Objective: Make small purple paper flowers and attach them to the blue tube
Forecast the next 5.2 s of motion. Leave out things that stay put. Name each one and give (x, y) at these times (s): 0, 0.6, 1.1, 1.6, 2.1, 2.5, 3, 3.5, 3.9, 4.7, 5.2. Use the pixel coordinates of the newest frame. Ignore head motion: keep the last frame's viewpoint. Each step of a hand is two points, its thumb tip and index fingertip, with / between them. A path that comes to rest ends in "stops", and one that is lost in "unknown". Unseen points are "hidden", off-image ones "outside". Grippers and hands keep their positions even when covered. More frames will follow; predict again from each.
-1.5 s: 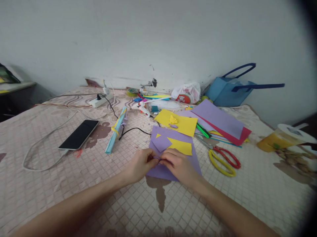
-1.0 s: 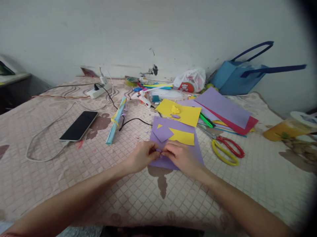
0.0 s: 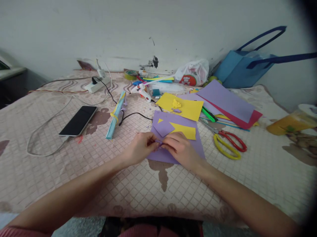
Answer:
small folded purple paper flower piece: (160, 144) (163, 147) (167, 149) (165, 137) (179, 109) (171, 115) (176, 135) stops
small folded purple paper flower piece: (177, 111) (177, 111) (177, 111) (177, 111) (177, 111) (177, 111) (177, 111) (177, 111) (179, 107) (184, 115) (184, 115)
bunch of folded yellow paper petals: (176, 104) (176, 104) (176, 104) (176, 104) (176, 104) (176, 104) (176, 104) (176, 104) (176, 104) (176, 101) (178, 113)
yellow paper strip: (183, 131) (183, 131) (183, 131) (183, 131) (183, 131) (183, 131) (181, 130) (182, 122) (193, 121) stops
small purple paper square: (164, 128) (164, 128) (164, 128) (164, 128) (164, 128) (164, 128) (164, 125) (168, 126) (176, 121) stops
left hand: (159, 145)/(159, 147) (163, 144)/(162, 149) (167, 148)/(163, 151) (162, 134)/(161, 142) (160, 137)/(158, 141) (155, 136)/(155, 139) (166, 131)/(160, 123) (164, 136)/(161, 127) (159, 118)/(161, 118) (174, 107)/(177, 103) (172, 118)/(172, 116)
right hand: (162, 145)/(162, 147) (164, 146)/(169, 151) (165, 145)/(169, 150) (168, 138)/(172, 144) (179, 110)/(182, 115) (174, 116)/(178, 121) (180, 131)/(180, 125) (184, 125)/(184, 124) (183, 115)/(181, 115) (185, 114)/(186, 115) (190, 119)/(191, 122)

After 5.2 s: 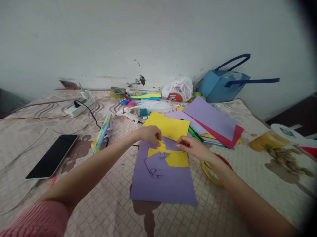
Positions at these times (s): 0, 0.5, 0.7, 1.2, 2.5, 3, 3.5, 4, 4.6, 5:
bunch of folded yellow paper petals: (161, 146) (172, 136) stops
large purple paper sheet: (163, 170) (163, 169) (166, 169) (174, 172) (160, 165) (155, 166) (155, 170) (162, 156) (179, 148) (178, 149)
yellow paper sheet: (167, 127) (167, 127) (167, 127) (166, 126) (192, 115) stops
red and yellow handled scissors: (214, 168) (214, 168) (214, 168) (214, 168) (213, 163) (240, 162) (243, 164) stops
left hand: (158, 144)/(159, 141) (139, 167)/(140, 159) (139, 171)/(140, 161) (148, 166)/(149, 158) (144, 156)/(146, 149) (139, 160)/(141, 151) (136, 162)/(138, 152) (144, 152)/(145, 144) (140, 148)/(142, 146) (131, 152)/(135, 152)
right hand: (177, 146)/(178, 147) (171, 146)/(170, 143) (169, 144)/(168, 141) (177, 124)/(178, 120) (213, 168)/(211, 153) (239, 167)/(241, 159) (180, 136)/(172, 131) (186, 129)/(180, 127) (194, 134)/(194, 127) (196, 134)/(194, 130)

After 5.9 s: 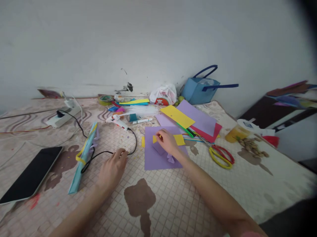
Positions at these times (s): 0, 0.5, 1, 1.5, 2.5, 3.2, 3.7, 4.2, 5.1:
red and yellow handled scissors: (218, 153) (218, 153) (218, 153) (218, 153) (218, 153) (218, 153) (218, 153) (218, 156) (218, 164)
left hand: (126, 158)/(128, 155) (136, 164)/(138, 159) (137, 165)/(139, 161) (138, 166)/(141, 162) (148, 177)/(155, 170) (147, 177)/(154, 171) (146, 177)/(153, 172) stops
right hand: (157, 136)/(156, 137) (211, 140)/(212, 141) (213, 135)/(215, 133) (211, 132)/(212, 131) (200, 134)/(199, 133) (212, 132)/(210, 134) (209, 130)/(210, 130) unknown

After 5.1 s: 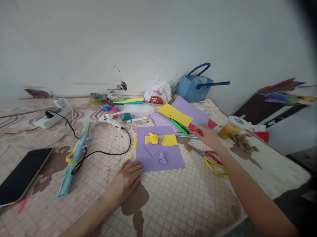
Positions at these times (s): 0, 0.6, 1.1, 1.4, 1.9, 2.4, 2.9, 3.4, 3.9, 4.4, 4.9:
small folded purple paper flower piece: (162, 159) (162, 159) (157, 160) (158, 160) (152, 150) stops
left hand: (139, 176)/(145, 172) (138, 178)/(145, 173) (138, 178)/(145, 173) (138, 178)/(145, 173) (139, 179)/(144, 176) (138, 179)/(142, 177) (141, 188)/(150, 176) (142, 188)/(151, 174) (142, 188)/(151, 174) (111, 158)/(115, 147) (88, 147)/(81, 140)
right hand: (195, 132)/(194, 132) (179, 128)/(177, 128) (160, 159)/(162, 158) (159, 155)/(162, 154) (159, 151)/(158, 150) (164, 147)/(164, 149) (167, 145)/(165, 146) (199, 132)/(198, 132) (200, 133)/(199, 132) (184, 132)/(184, 130) (173, 138)/(171, 135)

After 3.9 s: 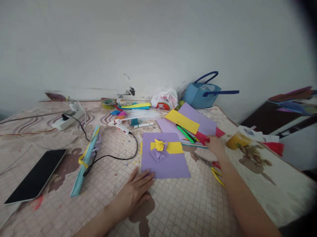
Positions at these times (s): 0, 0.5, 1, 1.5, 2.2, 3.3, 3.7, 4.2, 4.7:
light blue dotted paper tube with ribbons: (86, 159) (86, 159) (86, 160) (86, 184) (127, 201) (130, 206) (129, 207) (133, 200) (133, 206)
left hand: (148, 195)/(158, 181) (121, 163)/(124, 152) (98, 150)/(93, 142) (88, 157)/(96, 157) (135, 183)/(135, 177) (138, 151)/(138, 147) (137, 150)/(138, 147) (133, 149)/(134, 146) (135, 152)/(137, 152)
right hand: (208, 141)/(207, 140) (191, 139)/(191, 137) (180, 145)/(178, 142) (174, 149)/(171, 146) (137, 159)/(138, 157) (136, 161)/(138, 163) (136, 161)/(138, 163) (140, 157)/(142, 160) (140, 158)/(140, 161)

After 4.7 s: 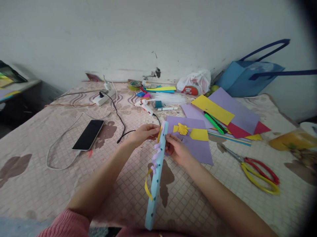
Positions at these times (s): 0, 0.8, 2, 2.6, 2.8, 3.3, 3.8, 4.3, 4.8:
light blue dotted paper tube with ribbons: (158, 172) (160, 165) (155, 161) (156, 163) (156, 164) (157, 164) (159, 158) (157, 160) (157, 159)
left hand: (161, 130)/(162, 131) (151, 147)/(150, 148) (138, 150)/(138, 148) (143, 147)/(145, 147) (144, 146)/(144, 147) (151, 136)/(151, 135) (146, 162)/(145, 168) (147, 174)/(145, 173) (144, 170)/(143, 167)
right hand: (165, 136)/(165, 139) (169, 132)/(170, 137) (170, 132)/(171, 136) (170, 133)/(171, 136) (169, 133)/(170, 136) (170, 132)/(171, 135) (173, 130)/(174, 133) (173, 131)/(174, 135) (174, 133)/(174, 136)

